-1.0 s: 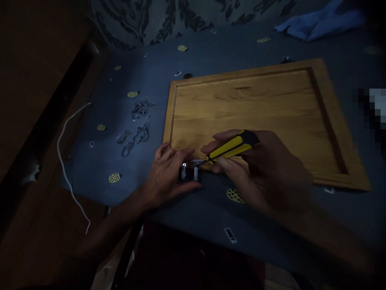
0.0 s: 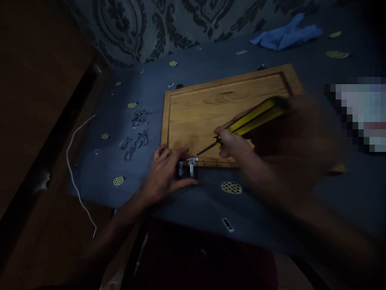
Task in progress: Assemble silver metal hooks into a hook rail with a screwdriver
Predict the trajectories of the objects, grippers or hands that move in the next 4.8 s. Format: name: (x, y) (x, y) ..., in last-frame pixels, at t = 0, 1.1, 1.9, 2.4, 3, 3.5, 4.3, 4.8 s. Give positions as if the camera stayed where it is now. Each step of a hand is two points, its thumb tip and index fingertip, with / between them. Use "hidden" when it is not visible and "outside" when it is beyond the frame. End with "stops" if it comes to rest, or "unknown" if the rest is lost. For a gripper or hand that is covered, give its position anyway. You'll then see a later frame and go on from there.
yellow and black screwdriver: (247, 123) (182, 146) (190, 144) (189, 146) (185, 151) (183, 149) (180, 147) (178, 144)
left hand: (200, 183)/(190, 152) (185, 150)/(190, 136) (192, 149)/(202, 136) (193, 152)/(202, 139) (190, 157)/(197, 139) unknown
right hand: (214, 135)/(221, 139) (184, 181)/(192, 160) (186, 177)/(192, 161) (185, 177)/(192, 161) (184, 181)/(191, 162) (184, 186)/(189, 161) (184, 176)/(192, 162) (187, 175)/(192, 162)

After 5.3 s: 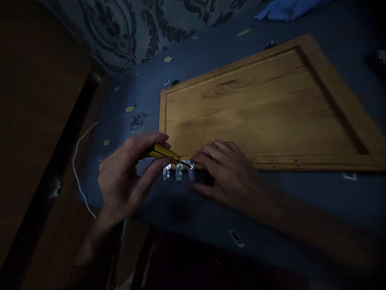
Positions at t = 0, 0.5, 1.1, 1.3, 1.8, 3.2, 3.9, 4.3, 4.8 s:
yellow and black screwdriver: (166, 153) (166, 152) (167, 156) (167, 156) (151, 152) (167, 155) (168, 154) (159, 150) (164, 152)
left hand: (171, 159)/(174, 135) (171, 159)/(169, 141) (174, 160)/(171, 148) (177, 163)/(172, 148) (157, 156)/(152, 137) (176, 160)/(175, 147) (176, 161)/(177, 145) (165, 154)/(164, 138) (170, 156)/(171, 143)

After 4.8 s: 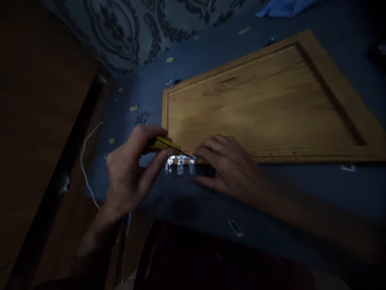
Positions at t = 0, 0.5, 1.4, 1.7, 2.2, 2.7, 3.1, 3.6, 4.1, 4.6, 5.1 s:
yellow and black screwdriver: (166, 144) (171, 140) (161, 145) (163, 146) (167, 148) (167, 151) (167, 149) (171, 149) (173, 149) (174, 149) (169, 151)
left hand: (172, 149)/(172, 135) (180, 146)/(180, 132) (168, 151)/(170, 128) (172, 153)/(173, 135) (175, 155)/(179, 137) (179, 155)/(175, 143) (178, 155)/(173, 143) (176, 156)/(186, 142) (185, 152)/(197, 132) (185, 153)/(195, 138) (178, 154)/(181, 144)

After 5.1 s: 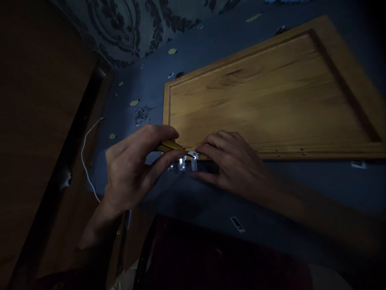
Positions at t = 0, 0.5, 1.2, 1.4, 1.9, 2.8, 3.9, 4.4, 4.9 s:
yellow and black screwdriver: (172, 146) (170, 146) (169, 148) (169, 146) (164, 142) (172, 138) (164, 141) (173, 142) (182, 148)
left hand: (182, 149)/(185, 139) (183, 148)/(190, 138) (174, 152)/(177, 134) (173, 151)/(177, 134) (168, 145)/(173, 128) (184, 142)/(181, 134) (172, 143)/(172, 138) (175, 142)/(183, 141) (177, 151)/(188, 159)

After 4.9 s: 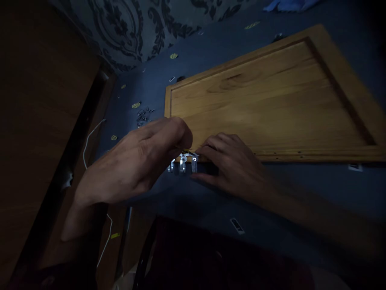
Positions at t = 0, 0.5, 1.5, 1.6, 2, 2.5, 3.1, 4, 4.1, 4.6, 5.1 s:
yellow and black screwdriver: (182, 149) (183, 132) (176, 127) (171, 125) (174, 127) (176, 128) (177, 126) (179, 135) (179, 135) (184, 136) hidden
left hand: (178, 152)/(188, 160) (192, 127)/(189, 126) (183, 131)/(185, 120) (182, 130)/(182, 117) (181, 130)/(187, 114) (184, 135)/(190, 117) (185, 133)/(191, 115) (187, 143)/(196, 130) (187, 141)/(196, 132) (197, 140)/(190, 140) (196, 140)/(189, 141)

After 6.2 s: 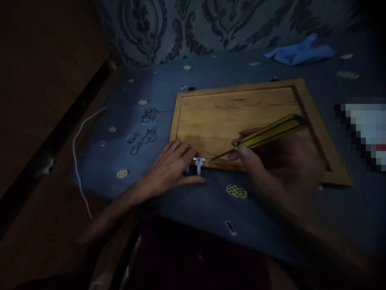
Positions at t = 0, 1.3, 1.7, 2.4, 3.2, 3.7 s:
yellow and black screwdriver: (259, 138) (255, 143) (240, 143) (246, 138) (255, 131) hidden
right hand: (229, 148)/(235, 134) (236, 144)/(227, 142) (223, 145)/(217, 148) unknown

